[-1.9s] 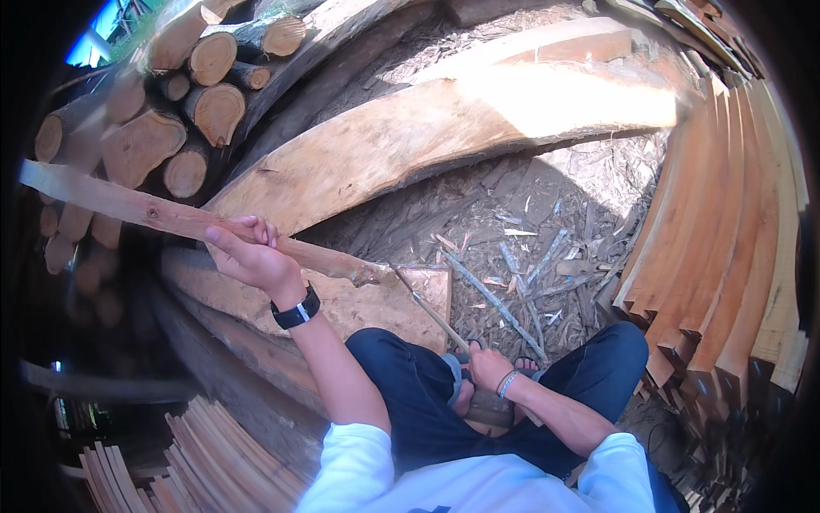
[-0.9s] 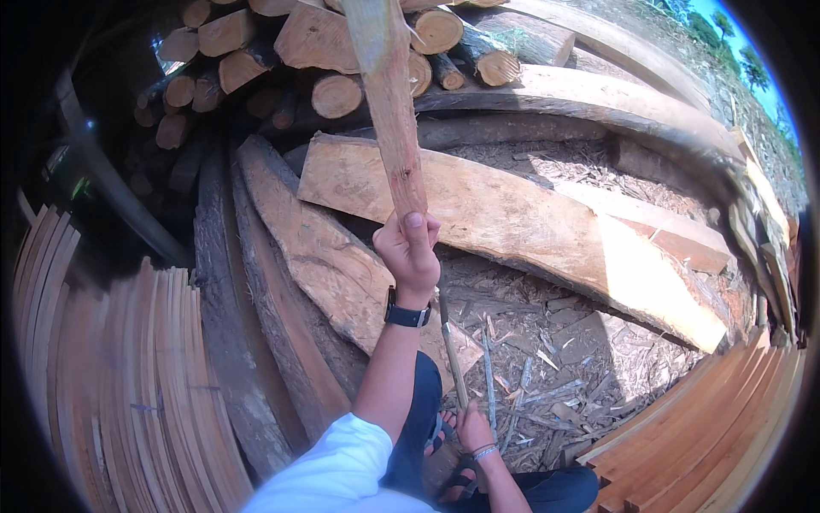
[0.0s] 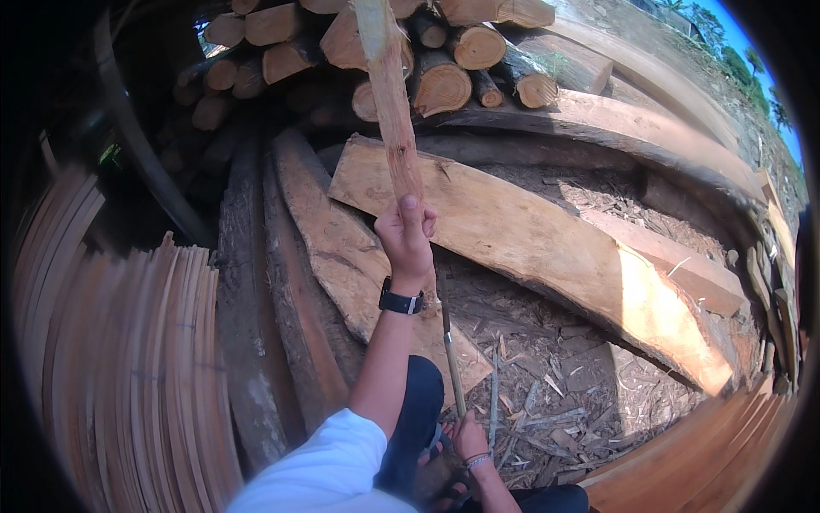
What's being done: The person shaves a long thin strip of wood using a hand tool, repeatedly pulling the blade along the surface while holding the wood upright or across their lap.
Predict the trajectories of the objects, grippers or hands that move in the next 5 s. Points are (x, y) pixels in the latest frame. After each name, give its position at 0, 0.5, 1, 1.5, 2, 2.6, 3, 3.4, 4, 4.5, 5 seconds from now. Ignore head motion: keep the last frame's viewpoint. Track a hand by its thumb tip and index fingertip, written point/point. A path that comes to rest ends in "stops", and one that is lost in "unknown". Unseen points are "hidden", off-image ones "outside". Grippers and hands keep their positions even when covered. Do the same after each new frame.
long thin wood strip: (406, 181) (412, 177) (413, 176) (422, 180) (423, 183) (419, 186) (423, 185) (417, 187) (421, 187) (424, 186) (413, 187)
long wooden-handled knife: (452, 366) (462, 371) (449, 377) (454, 379) (452, 373) (448, 376) (455, 369) (470, 364) (463, 354) (448, 378) (446, 375)
left hand: (404, 196)/(428, 215) (411, 193)/(434, 215) (409, 195)/(434, 216) (416, 195)/(438, 217) (419, 199)/(441, 220) (419, 201)/(441, 224) (423, 200)/(444, 223) (415, 204)/(439, 224) (424, 204)/(443, 225) (422, 203)/(445, 224) (414, 202)/(436, 224)
right hand: (460, 418)/(469, 419) (462, 423)/(471, 423) (450, 423)/(459, 421) (455, 424)/(465, 425) (455, 426)/(465, 425) (448, 425)/(453, 427) (454, 420)/(458, 424) (462, 419)/(473, 418) (456, 420)/(465, 418) (454, 426)/(462, 426) (449, 428)/(458, 425)

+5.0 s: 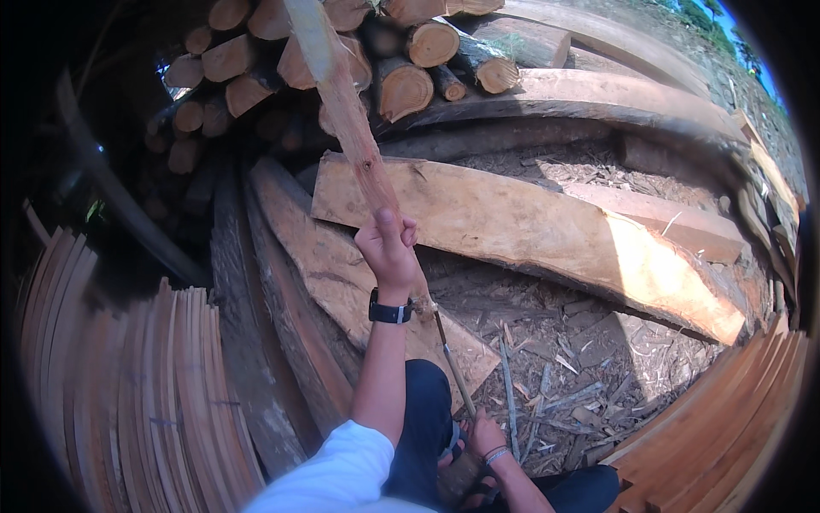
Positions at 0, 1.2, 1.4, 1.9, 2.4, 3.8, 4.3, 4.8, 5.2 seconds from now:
long thin wood strip: (379, 194) (377, 196) (356, 194) (354, 191) (336, 197) (280, 243) (267, 277) (250, 299) (253, 297)
long wooden-handled knife: (456, 372) (455, 374) (465, 360) (458, 373) (454, 378) (458, 361) (454, 380) (434, 364) (443, 368)
left hand: (382, 208)/(410, 225) (375, 214)/(407, 228) (360, 213)/(394, 226) (357, 208)/(388, 221) (341, 212)/(376, 225) (276, 246)/(319, 247) (264, 283)/(308, 280) (250, 307)/(290, 294) (255, 305)/(294, 293)

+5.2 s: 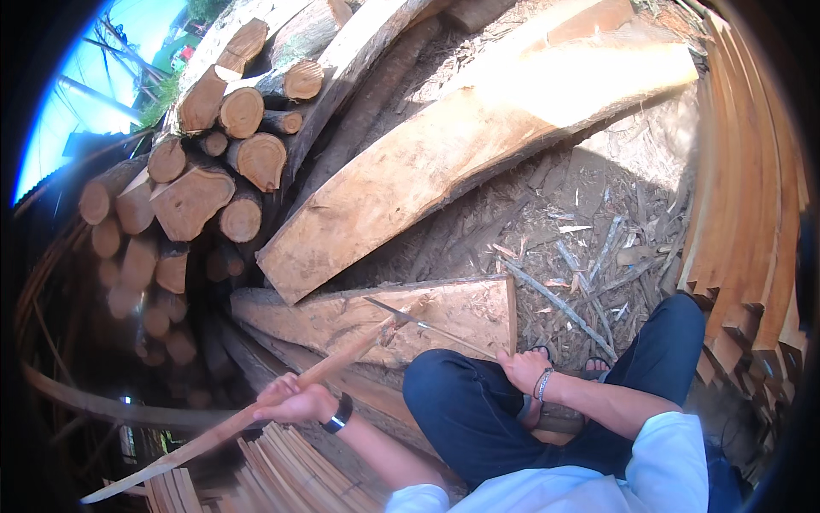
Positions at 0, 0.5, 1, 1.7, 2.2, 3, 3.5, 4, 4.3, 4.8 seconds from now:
long wooden-handled knife: (454, 339) (439, 345) (456, 336) (471, 329) (456, 333) (467, 340) (474, 334) (453, 317) (462, 335) (474, 338)

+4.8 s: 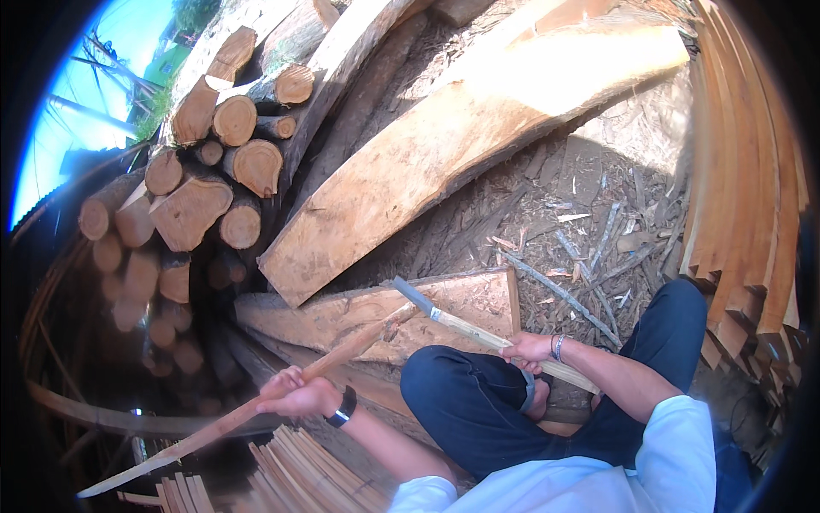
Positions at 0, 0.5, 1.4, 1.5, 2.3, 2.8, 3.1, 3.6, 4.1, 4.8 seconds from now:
long wooden-handled knife: (474, 332) (464, 331) (470, 331) (465, 329) (474, 324) (446, 329) (479, 325) (464, 315) (429, 342) (487, 325)
right hand: (500, 354)/(512, 362) (508, 356)/(516, 352) (511, 356)/(521, 351) (510, 357)/(519, 352) (516, 349)/(520, 341) (506, 359)/(509, 352) (518, 347)/(523, 344) (497, 345)/(507, 346) (493, 365)/(500, 359) (503, 345)/(510, 358)

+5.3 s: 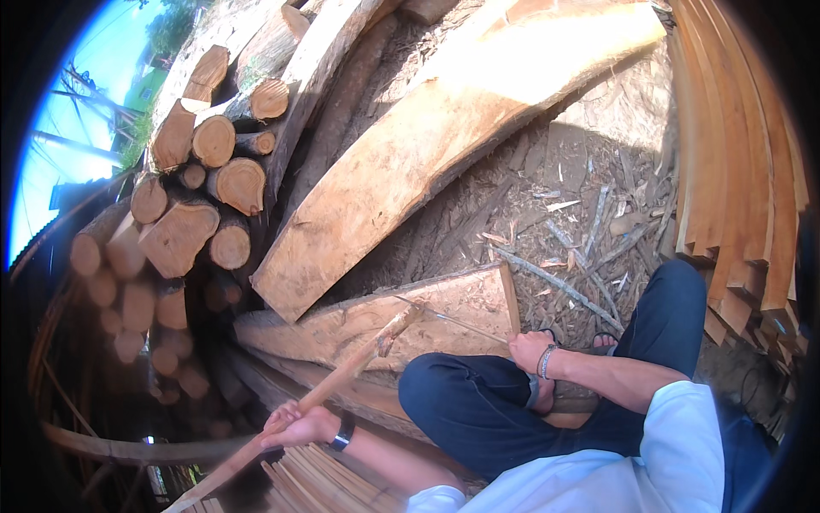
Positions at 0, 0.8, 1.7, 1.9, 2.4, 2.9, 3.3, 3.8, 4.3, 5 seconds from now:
long thin wood strip: (256, 445) (261, 439) (258, 437) (258, 443) (260, 440) (259, 440) (261, 441) (262, 431) (209, 318) (219, 303)
long wooden-handled knife: (474, 328) (490, 317) (481, 328) (470, 322) (460, 330) (476, 331) (476, 337) (477, 329) (470, 316) (454, 307)
left hand: (261, 448)/(277, 420) (265, 441)/(281, 412) (261, 441)/(278, 410) (262, 444)/(278, 414) (264, 442)/(281, 411) (263, 445)/(280, 414) (263, 445)/(279, 416) (268, 435)/(286, 403) (219, 326)/(253, 306) (230, 312)/(259, 300)
right hand: (521, 350)/(522, 347) (524, 339)/(530, 333) (507, 344)/(518, 361) (501, 341)/(515, 347) (506, 355)/(517, 349) (518, 350)/(522, 348) (499, 350)/(507, 367) (517, 349)/(529, 344) (511, 336)/(521, 333) (505, 336)/(515, 329)

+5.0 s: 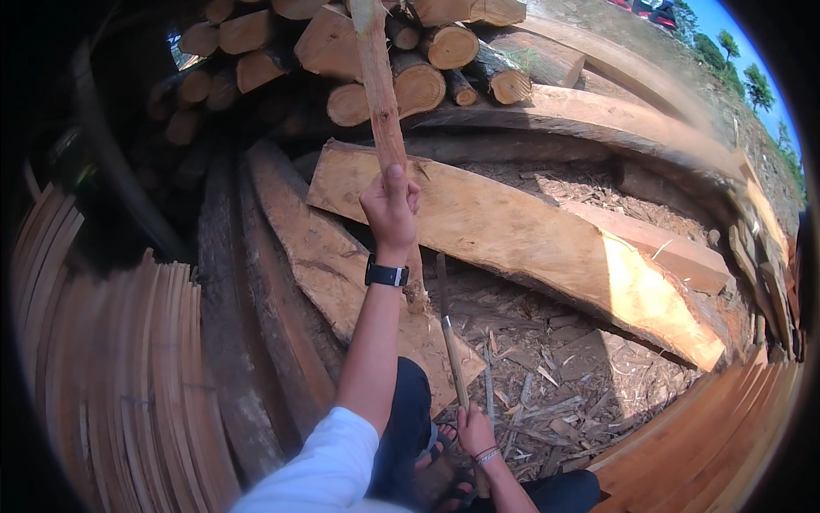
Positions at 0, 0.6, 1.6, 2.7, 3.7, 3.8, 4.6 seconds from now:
long thin wood strip: (389, 145) (409, 149) (366, 164) (360, 183) (360, 177) (356, 174) (364, 177)
long wooden-handled knife: (452, 354) (469, 337) (454, 359) (468, 386) (450, 400) (450, 396) (450, 379)
left hand: (393, 166)/(412, 191) (410, 171)/(426, 195) (369, 174)/(389, 197) (356, 185)/(376, 189) (360, 189)/(388, 199) (360, 190)/(386, 200) (369, 189)/(393, 200)
right hand: (461, 409)/(467, 411) (461, 406)/(466, 411) (448, 407)/(451, 411) (465, 415)/(458, 423) (450, 446)/(445, 442) (455, 442)/(448, 439) (454, 432)/(463, 433)

